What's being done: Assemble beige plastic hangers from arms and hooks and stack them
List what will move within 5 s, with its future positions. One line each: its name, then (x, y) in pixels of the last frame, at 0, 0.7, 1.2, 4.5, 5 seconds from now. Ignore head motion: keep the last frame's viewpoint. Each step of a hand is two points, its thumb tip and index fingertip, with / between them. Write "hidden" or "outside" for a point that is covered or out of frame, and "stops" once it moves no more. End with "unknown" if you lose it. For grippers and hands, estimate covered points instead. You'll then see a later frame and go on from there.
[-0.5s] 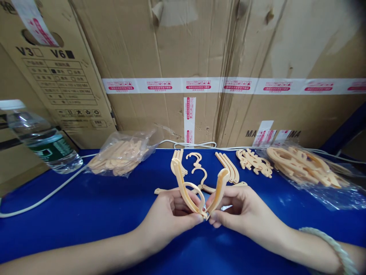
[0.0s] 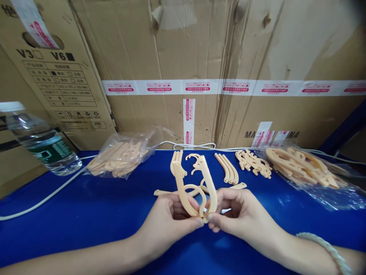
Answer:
beige plastic hanger: (204, 217) (202, 178) (204, 187) stops
left hand: (209, 223)/(202, 214) (170, 177)/(166, 175) (166, 203)/(168, 206) unknown
right hand: (203, 227)/(209, 217) (237, 182)/(237, 184) (240, 199)/(236, 192) (225, 158)/(221, 156) (214, 150)/(214, 152)

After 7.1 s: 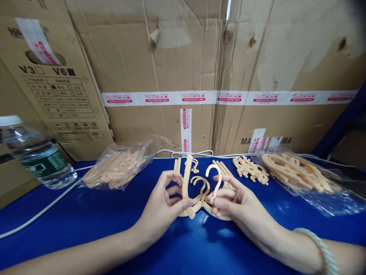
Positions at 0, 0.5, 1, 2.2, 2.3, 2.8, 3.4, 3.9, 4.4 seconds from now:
beige plastic hanger hook: (217, 179) (217, 193) (217, 198) (203, 189) (203, 187) (199, 186) (198, 188) (194, 191) (193, 207)
beige plastic hanger arm: (186, 186) (173, 215) (175, 227) (174, 200) (173, 199) (172, 198) (171, 198) (172, 201) (176, 207)
beige plastic hanger arm: (228, 170) (228, 170) (228, 170) (234, 180) (233, 180) (220, 161) (211, 174) (215, 176) (217, 194)
left hand: (194, 200)/(182, 185) (197, 215)/(185, 220) (201, 225)/(189, 231) (206, 220)/(200, 211) (206, 218)/(200, 210) (204, 214)/(198, 208) (205, 216)/(200, 211) (205, 220)/(200, 214) (206, 232)/(203, 227)
right hand: (213, 202)/(215, 186) (210, 213)/(209, 211) (208, 220)/(213, 221) (224, 185)/(220, 183) (227, 186)/(222, 187) (230, 155)/(228, 156) (223, 177)/(224, 172) (214, 200)/(213, 182) (209, 220)/(213, 209)

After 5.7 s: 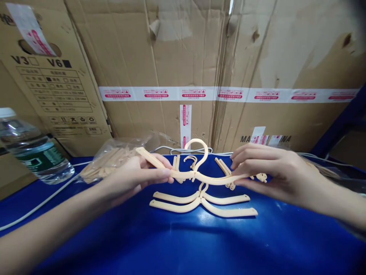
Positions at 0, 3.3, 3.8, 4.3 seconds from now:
beige plastic hanger hook: (199, 153) (199, 179) stops
beige plastic hanger arm: (165, 170) (177, 207) stops
beige plastic hanger arm: (222, 180) (227, 210) stops
left hand: (174, 174)/(170, 171) (198, 260)/(206, 263) (201, 254)/(204, 260) (172, 175)/(180, 174)

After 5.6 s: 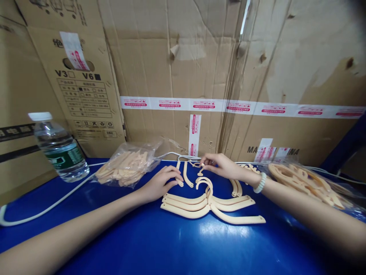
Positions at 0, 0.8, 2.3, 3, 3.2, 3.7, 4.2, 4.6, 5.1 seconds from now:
beige plastic hanger hook: (201, 167) (214, 193) (225, 196) (228, 202) (224, 204) (203, 198) (202, 196) (204, 194) (203, 200)
beige plastic hanger arm: (178, 174) (193, 191) (188, 217) (190, 208) (190, 206) (186, 203) (184, 201) (182, 200) (180, 202)
beige plastic hanger arm: (238, 186) (238, 186) (238, 186) (238, 186) (238, 186) (238, 186) (234, 177) (229, 173) (216, 176)
left hand: (178, 180)/(183, 184) (197, 198)/(200, 188) (203, 219)/(197, 233) (207, 219)/(198, 212) (210, 223)/(200, 204) (210, 226)/(197, 204) (210, 224)/(203, 217) (209, 222)/(203, 215) (208, 223)/(202, 219)
right hand: (202, 167)/(201, 168) (229, 205)/(223, 204) (218, 214)/(221, 219) (217, 221)/(222, 223) (215, 225)/(218, 225) (229, 184)/(228, 187) (236, 191)/(231, 193) (232, 172)/(229, 173) (237, 178)/(230, 179)

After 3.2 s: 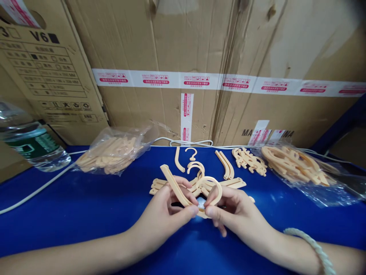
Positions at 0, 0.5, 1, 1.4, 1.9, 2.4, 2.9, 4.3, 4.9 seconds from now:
beige plastic hanger hook: (213, 189) (191, 184) (190, 181) (193, 180) (191, 185) (179, 202) hidden (188, 153) (206, 178)
beige plastic hanger arm: (178, 192) (174, 189) (172, 187) (170, 186) (168, 188) (169, 191) (175, 193) (161, 162) (179, 203)
beige plastic hanger arm: (229, 163) (229, 163) (227, 160) (220, 156) (206, 160) (223, 170) (218, 189) (221, 181) (231, 207)
left hand: (198, 208)/(189, 190) (198, 210)/(186, 189) (198, 209)/(192, 201) (198, 207)/(192, 200) (197, 208)/(191, 203) (200, 208)/(194, 200) (201, 218)/(194, 207) (179, 168)/(174, 168) (158, 192)/(156, 195)
right hand: (203, 210)/(207, 209) (220, 168)/(219, 171) (227, 174)/(222, 176) (225, 156)/(221, 157) (229, 162)/(221, 163) (209, 200)/(207, 193) (205, 216)/(202, 209) (230, 188)/(230, 182) (252, 206)/(254, 206)

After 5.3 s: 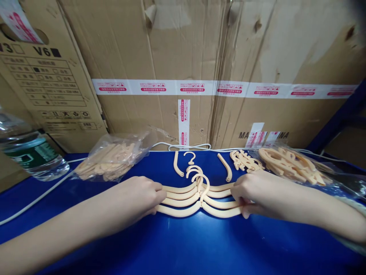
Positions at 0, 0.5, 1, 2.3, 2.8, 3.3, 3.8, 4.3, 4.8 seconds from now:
beige plastic hanger hook: (196, 173) (196, 173) (196, 173) (195, 173) (195, 181) (195, 174) stops
beige plastic hanger arm: (223, 205) (223, 205) (223, 205) (222, 196) (222, 198) (222, 198) (222, 195) stops
beige plastic hanger hook: (203, 183) (201, 178) (201, 178) (199, 179) (199, 188) (198, 180) stops
beige plastic hanger arm: (225, 213) (221, 202) (227, 206) (222, 204) (224, 209) (223, 205) (223, 203) (227, 204) (227, 204)
left hand: (155, 202)/(153, 211) (156, 195)/(154, 205) (155, 200)/(155, 201) (159, 204)/(163, 203) (162, 210)/(162, 209) (168, 207)/(167, 209) (166, 205)/(165, 204) (166, 188)/(163, 190) (172, 170)/(181, 174)
right hand: (245, 209)/(246, 214) (239, 193)/(242, 194) (258, 190)/(257, 190) (243, 192)/(242, 187) (247, 196)/(235, 186) (242, 199)/(244, 193) (245, 199)/(248, 194) (235, 173)/(239, 177) (191, 157)/(187, 159)

